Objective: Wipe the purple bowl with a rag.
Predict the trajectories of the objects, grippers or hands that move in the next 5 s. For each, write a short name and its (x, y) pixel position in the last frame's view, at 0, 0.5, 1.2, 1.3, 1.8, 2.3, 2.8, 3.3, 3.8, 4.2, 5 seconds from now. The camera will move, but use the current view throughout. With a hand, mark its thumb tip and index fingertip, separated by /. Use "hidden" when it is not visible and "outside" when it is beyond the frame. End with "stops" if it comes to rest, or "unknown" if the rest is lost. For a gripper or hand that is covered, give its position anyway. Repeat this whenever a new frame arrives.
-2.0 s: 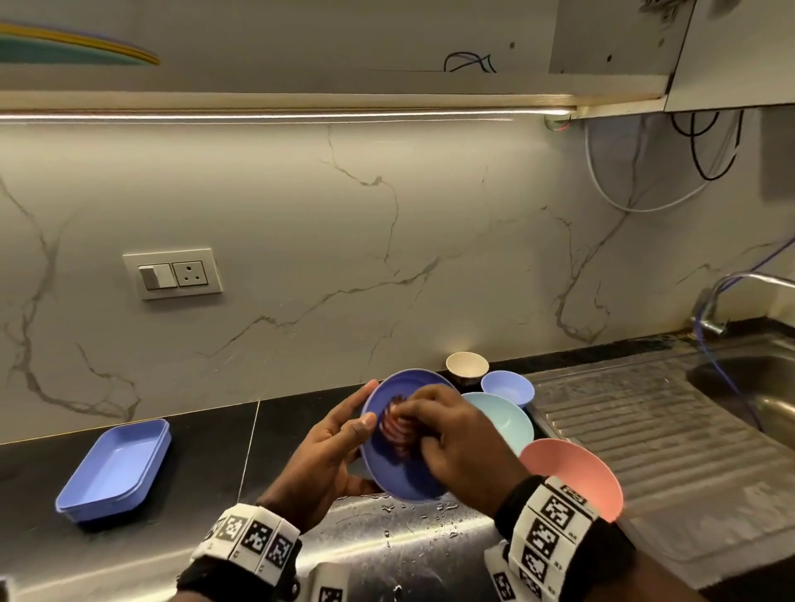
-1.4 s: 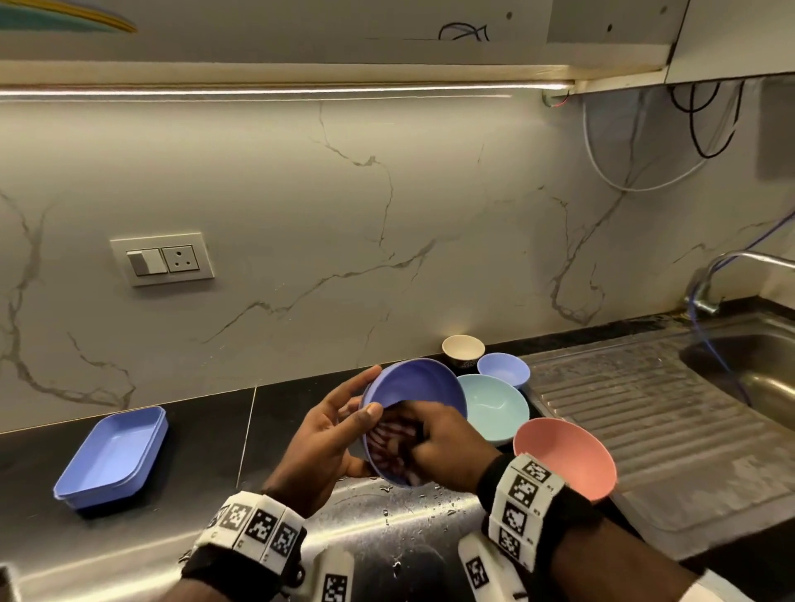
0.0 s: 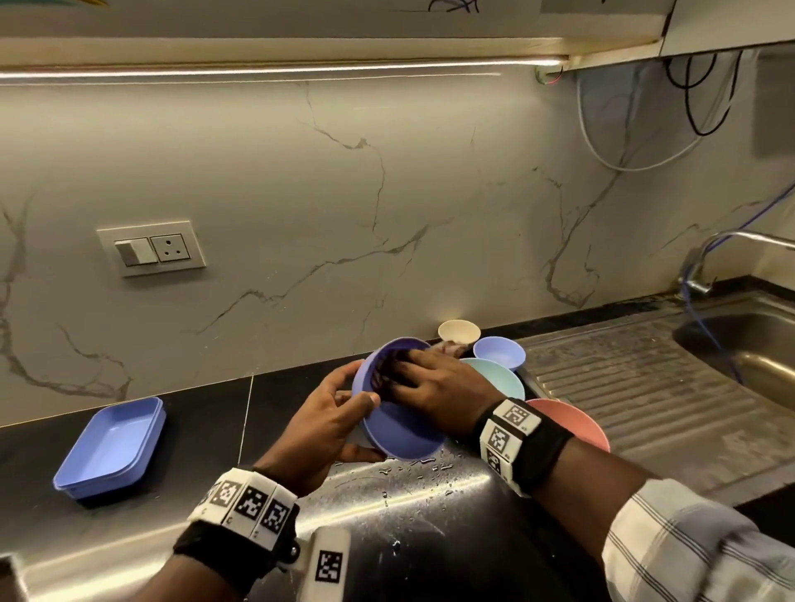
large purple bowl: (400, 400) (399, 405) (408, 414) (401, 417) (391, 416) (376, 408) (347, 431) (370, 447) (362, 454) (358, 464) (333, 417)
red and white striped rag: (390, 372) (389, 433) (387, 406) (384, 428) (391, 440) (421, 388) (444, 394) (403, 383) (369, 397) (339, 400) (359, 416)
left hand: (374, 398)/(371, 365) (368, 400)/(361, 368) (367, 416)/(368, 370) (362, 412)/(361, 372) (365, 421)/(358, 370) (359, 427)/(338, 368) (290, 391)/(324, 390) (352, 431)/(361, 411) (349, 417)/(364, 408) (318, 401)/(360, 408) (310, 397)/(331, 388)
right hand: (402, 390)/(384, 384) (383, 433)/(368, 406) (383, 403)/(377, 376) (381, 416)/(368, 389) (386, 423)/(379, 397) (384, 397)/(389, 366) (426, 378)/(439, 354) (392, 368)/(381, 378) (367, 386)/(359, 366) (343, 410)/(336, 383) (338, 499)/(323, 500)

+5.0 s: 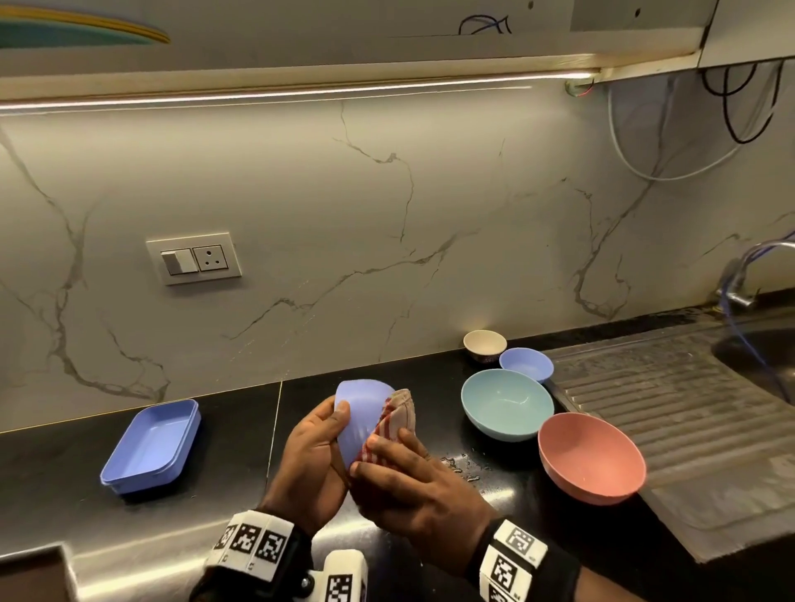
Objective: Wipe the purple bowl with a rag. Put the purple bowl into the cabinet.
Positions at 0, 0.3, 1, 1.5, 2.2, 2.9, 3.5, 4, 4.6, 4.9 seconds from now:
large purple bowl: (365, 425) (371, 409) (345, 411) (367, 485) (351, 441) (349, 445) (342, 457) (331, 453) (354, 456) (353, 429)
red and white striped rag: (390, 425) (414, 440) (417, 414) (356, 421) (386, 414) (388, 419) (342, 439) (440, 517) (469, 546) hidden
left hand: (343, 404)/(363, 396) (327, 391)/(346, 379) (297, 397)/(325, 387) (380, 490)/(382, 459) (341, 414)/(350, 403) (321, 408)/(337, 399) (302, 406)/(359, 426) (281, 411)/(319, 411) (341, 414)/(347, 410) (332, 390)/(351, 380)
right hand: (370, 505)/(356, 506) (400, 469)/(391, 463) (416, 396)/(404, 379) (350, 421)/(343, 414) (392, 392)/(386, 381) (393, 439)/(385, 399) (356, 468)/(335, 454) (446, 528)/(431, 505) (391, 460)/(399, 406) (376, 426)/(387, 371)

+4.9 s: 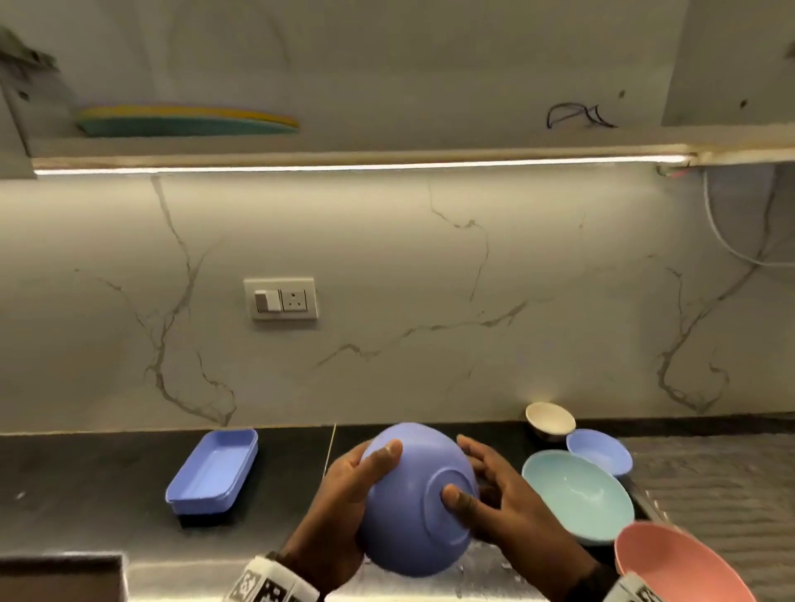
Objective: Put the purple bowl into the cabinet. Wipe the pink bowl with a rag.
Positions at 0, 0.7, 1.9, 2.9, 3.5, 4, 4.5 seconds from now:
large purple bowl: (417, 499) (402, 259) (360, 88) (330, 111) (327, 120) hidden hidden
left hand: (401, 453)/(418, 444) (332, 254)/(350, 228) (283, 152)/(274, 106) (296, 202)/(279, 145) (356, 302)/(341, 252) (471, 586)/(464, 523) (568, 585)/(552, 554)
right hand: (444, 503)/(454, 440) (443, 291)/(466, 189) (338, 79)/(394, 30) (344, 96)/(362, 122) (354, 296)/(354, 248) outside/(482, 568) (608, 595)/(594, 581)

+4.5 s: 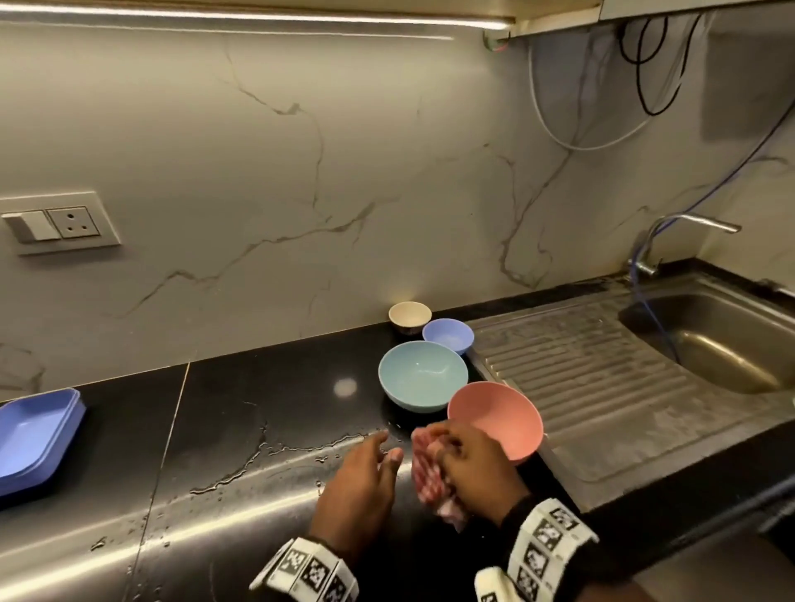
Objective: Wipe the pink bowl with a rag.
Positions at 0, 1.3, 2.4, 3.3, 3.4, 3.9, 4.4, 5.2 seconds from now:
red and white striped rag: (432, 477) (404, 441) (476, 410) (583, 375) (573, 371) (363, 397) (256, 434) (278, 419)
pink bowl: (497, 420) (350, 437) (395, 395) (513, 329) (488, 337) (353, 422) (257, 444) (293, 422)
left hand: (399, 451)/(391, 430) (306, 466)/(314, 438) (381, 388)/(365, 376) (528, 354)/(493, 292) (491, 337)/(455, 296) (315, 409)/(320, 375) (193, 432)/(218, 391) (239, 416)/(249, 372)
right hand: (431, 449)/(419, 442) (411, 396)/(408, 388) (486, 389)/(488, 376) (583, 360)/(600, 335) (573, 355)/(588, 331) (365, 400)/(367, 366) (265, 434)/(252, 400) (285, 454)/(268, 409)

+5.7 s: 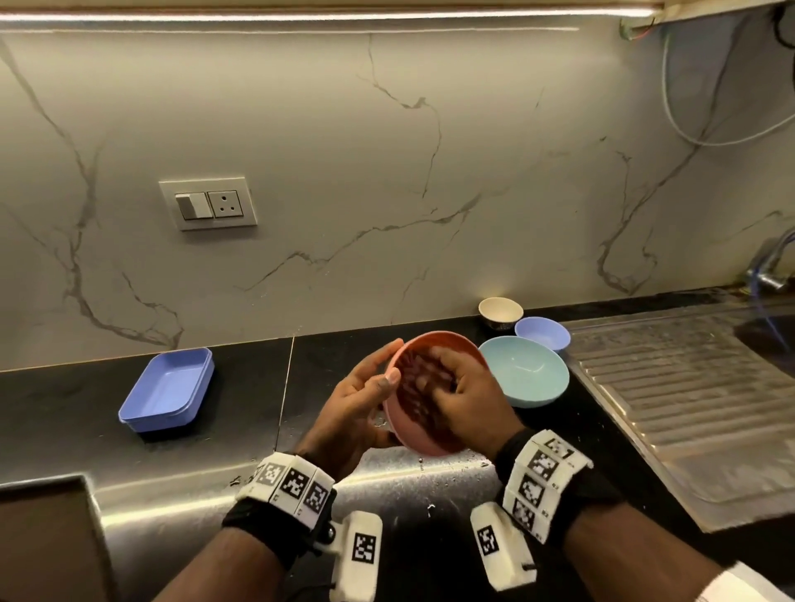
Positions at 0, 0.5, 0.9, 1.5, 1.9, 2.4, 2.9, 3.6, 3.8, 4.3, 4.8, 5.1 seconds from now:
red and white striped rag: (421, 385) (450, 422) (427, 363) (444, 411) (441, 414) (462, 438) (497, 399) (411, 346) (398, 363) (382, 364) (391, 385) (441, 409)
pink bowl: (434, 391) (422, 376) (437, 403) (417, 405) (434, 409) (407, 400) (401, 411) (413, 413) (397, 412) (390, 404) (380, 370) (382, 362)
left hand: (400, 377)/(404, 344) (391, 370)/(388, 335) (414, 388)/(408, 350) (410, 405)/(395, 364) (422, 422)/(414, 371) (342, 352)/(385, 367) (377, 388)/(384, 368) (423, 413)/(415, 382) (409, 403)/(405, 378) (350, 343)/(410, 355) (357, 344)/(381, 348) (338, 345)/(359, 335)
right hand: (420, 384)/(413, 350) (439, 404)/(427, 373) (428, 396)/(416, 380) (445, 383)/(444, 366) (450, 366)/(434, 361) (443, 398)/(425, 362) (481, 370)/(484, 360) (418, 346)/(405, 336) (404, 385)/(386, 361) (390, 395)/(374, 376) (386, 417)/(368, 401) (426, 414)/(431, 391)

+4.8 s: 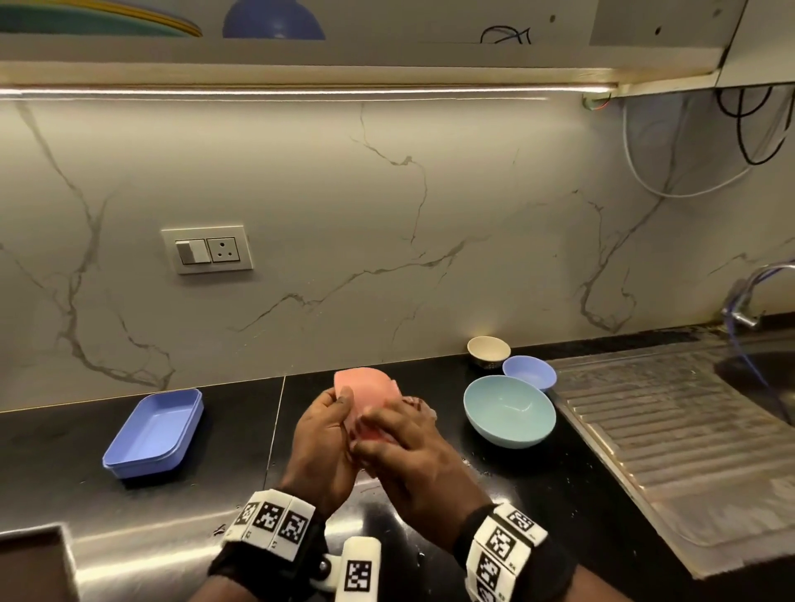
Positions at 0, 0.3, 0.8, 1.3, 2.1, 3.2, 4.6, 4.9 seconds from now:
red and white striped rag: (378, 429) (427, 452) (416, 375) (430, 391) (394, 411) (368, 466) (483, 544) hidden
pink bowl: (368, 413) (369, 405) (378, 442) (391, 433) (358, 420) (348, 415) (397, 448) (414, 396)
left hand: (345, 388)/(369, 391) (327, 389)/(347, 378) (370, 438)/(377, 412) (379, 457)/(390, 415) (343, 411)/(352, 390) (316, 405)/(344, 406) (339, 419)/(378, 422) (356, 368)/(376, 359)
right hand: (373, 461)/(355, 446) (412, 458)/(417, 435) (423, 382)/(414, 356) (437, 375)/(417, 365) (402, 436)/(393, 398) (384, 509)/(362, 473) (410, 496)/(440, 406) (426, 428)/(460, 347)

